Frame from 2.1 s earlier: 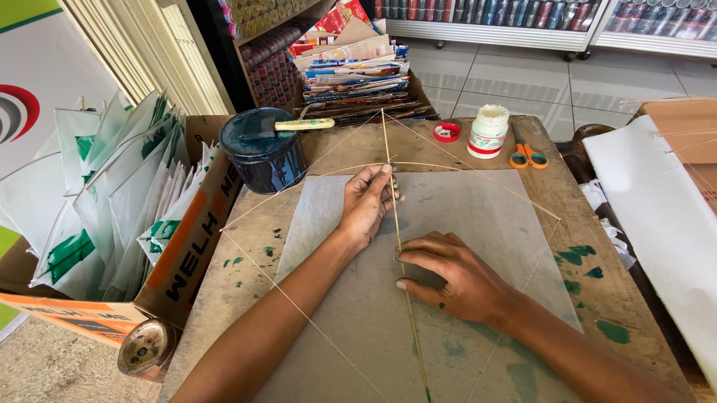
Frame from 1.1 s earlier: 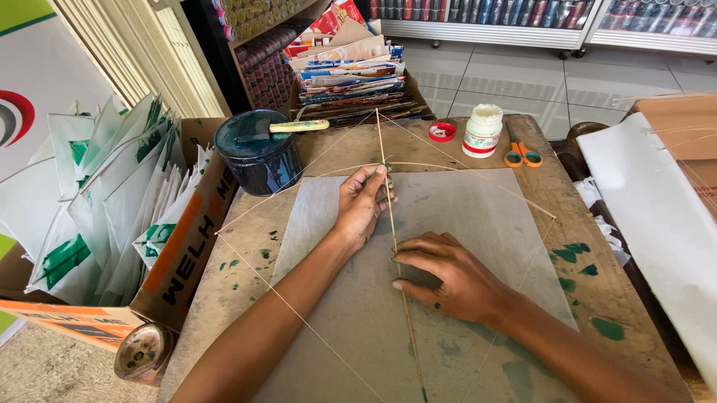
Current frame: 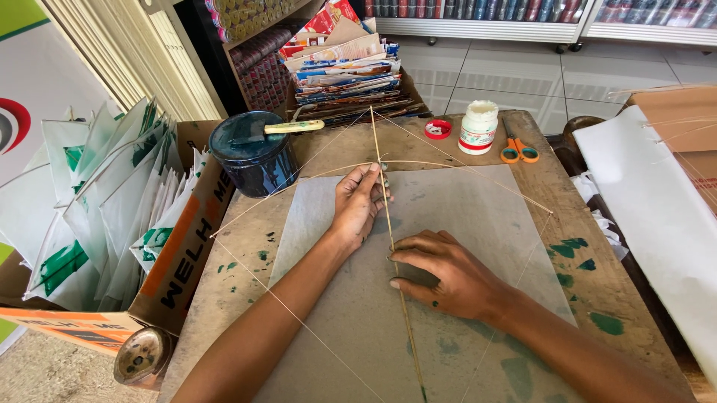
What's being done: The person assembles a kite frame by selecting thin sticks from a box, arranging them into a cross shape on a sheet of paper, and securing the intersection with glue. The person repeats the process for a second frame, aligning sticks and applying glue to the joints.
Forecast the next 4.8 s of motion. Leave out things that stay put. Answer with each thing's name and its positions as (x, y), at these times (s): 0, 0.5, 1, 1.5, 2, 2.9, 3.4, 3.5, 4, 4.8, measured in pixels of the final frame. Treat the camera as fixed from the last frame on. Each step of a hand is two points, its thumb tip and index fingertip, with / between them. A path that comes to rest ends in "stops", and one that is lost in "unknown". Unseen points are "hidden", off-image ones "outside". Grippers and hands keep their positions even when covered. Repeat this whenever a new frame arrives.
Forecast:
bamboo and string kite frame: (392, 244) (392, 244) (392, 244) (392, 244) (394, 246) (691, 179) outside outside outside outside
left hand: (376, 164)/(382, 173) (376, 164)/(381, 174) (376, 165)/(381, 172) (377, 167)/(381, 171) (382, 169)/(384, 168) (698, 14)/(691, 23) outside outside outside outside
right hand: (395, 279)/(385, 256) (395, 278)/(385, 256) (394, 279)/(386, 256) (395, 280)/(386, 257) (398, 274)/(388, 253) outside outside outside outside outside

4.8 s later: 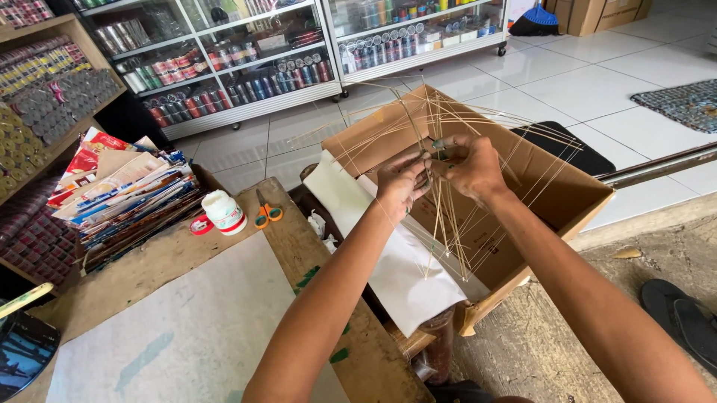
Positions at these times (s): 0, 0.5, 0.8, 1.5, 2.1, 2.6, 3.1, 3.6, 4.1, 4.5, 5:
bamboo and string kite frame: (436, 181) (440, 176) (443, 171) (440, 170) (433, 174) (437, 170) (442, 178) (441, 170) (439, 170) (455, 165) (448, 167)
left hand: (428, 153)/(423, 150) (425, 166)/(426, 167) (427, 168)/(427, 168) (436, 160)/(424, 158) (431, 165)/(429, 155) (424, 165)/(415, 156) (420, 159)/(410, 151) (428, 180)/(416, 163) (407, 160)/(405, 162) (369, 176)/(366, 175) (348, 178)/(331, 177)
right hand: (425, 167)/(430, 149) (429, 160)/(429, 140) (427, 152)/(429, 132) (425, 155)/(422, 133) (414, 159)/(409, 138) (420, 152)/(412, 137) (425, 155)/(416, 145) (419, 151)/(414, 135) (433, 143)/(419, 137) (467, 130)/(456, 113) (463, 128)/(460, 122)

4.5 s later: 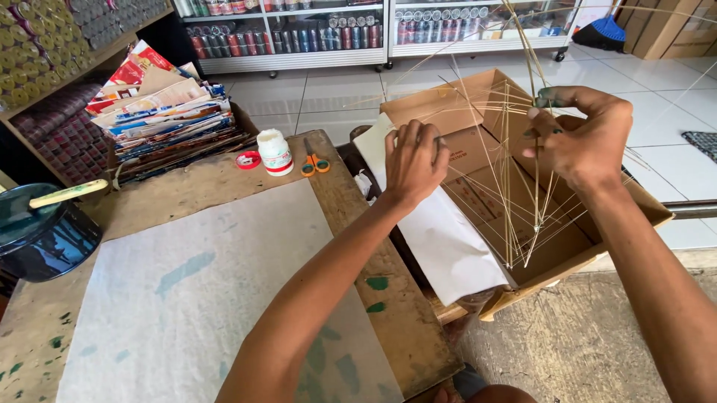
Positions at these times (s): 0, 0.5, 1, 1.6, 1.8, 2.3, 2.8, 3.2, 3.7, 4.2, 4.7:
bamboo and string kite frame: (542, 146) (534, 146) (515, 149) (483, 151) (478, 148) (500, 120) (575, 123) (604, 118) (598, 116) (600, 116) (546, 157)
bamboo and string kite frame: hidden hidden hidden hidden hidden hidden (506, 166) (494, 149) (414, 66) (313, 37) (264, 37)
left hand: (439, 142)/(434, 141) (413, 140)/(394, 135) (423, 140)/(410, 138) (417, 137)/(414, 138) (403, 138)/(389, 131) (416, 140)/(415, 133) (517, 161)/(503, 164) (499, 136)/(499, 127) (419, 62)/(418, 46) (324, 52)/(321, 35) (276, 54)/(270, 36)
right hand: (566, 112)/(562, 92) (566, 109)/(564, 101) (509, 121)/(505, 110) (474, 126)/(475, 114) (471, 123)/(472, 109) (499, 87)/(498, 78) (569, 92)/(580, 89) (610, 79)/(625, 79) (607, 72)/(616, 59) (602, 102)/(615, 92) (545, 127)/(552, 114)

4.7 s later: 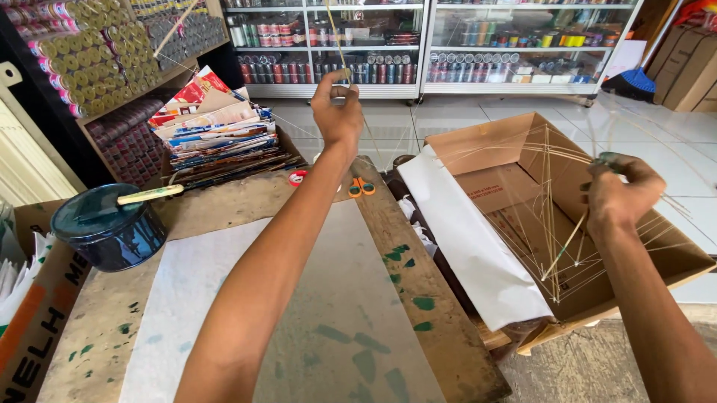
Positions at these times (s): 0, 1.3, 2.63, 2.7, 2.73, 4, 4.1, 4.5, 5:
bamboo and string kite frame: (345, 74) (283, 164) (298, 253) (297, 255) (296, 257) (301, 271) stops
left hand: (352, 89)/(351, 73) (298, 223)/(296, 206) (190, 241)/(181, 232) (186, 243)/(181, 238) (185, 245)/(181, 241) (184, 261)/(179, 264) (180, 263)/(175, 265) (178, 267)/(171, 267) (154, 266)/(160, 262)
right hand: (594, 168)/(602, 157) (272, 181)/(280, 151) (291, 257)/(292, 235) (290, 261)/(292, 239) (289, 262)/(292, 241) (233, 234)/(224, 231) (232, 234)/(221, 231) (231, 234)/(220, 233) (239, 231)/(229, 230)

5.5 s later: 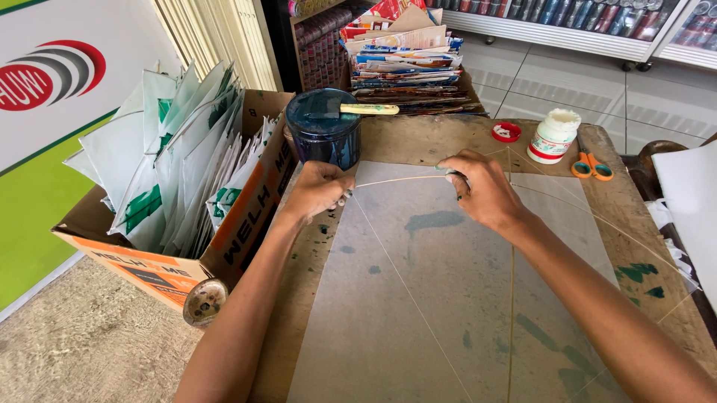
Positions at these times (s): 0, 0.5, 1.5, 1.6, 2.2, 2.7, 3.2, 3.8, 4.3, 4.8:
bamboo and string kite frame: (513, 246) (510, 249) (485, 258) (492, 262) (483, 264) (478, 263) stops
left hand: (352, 183)/(354, 187) (346, 185)/(348, 190) (378, 192)/(376, 189) (372, 190)/(374, 189) (364, 190)/(368, 190) (437, 201)/(428, 183) (480, 221)/(470, 190) (480, 222)/(472, 189) stops
right hand: (453, 175)/(441, 168) (450, 177)/(435, 170) (418, 180)/(410, 176) (423, 186)/(417, 178) (527, 195)/(522, 174) (515, 197)/(506, 190) (509, 200)/(502, 195) (511, 198)/(502, 191) stops

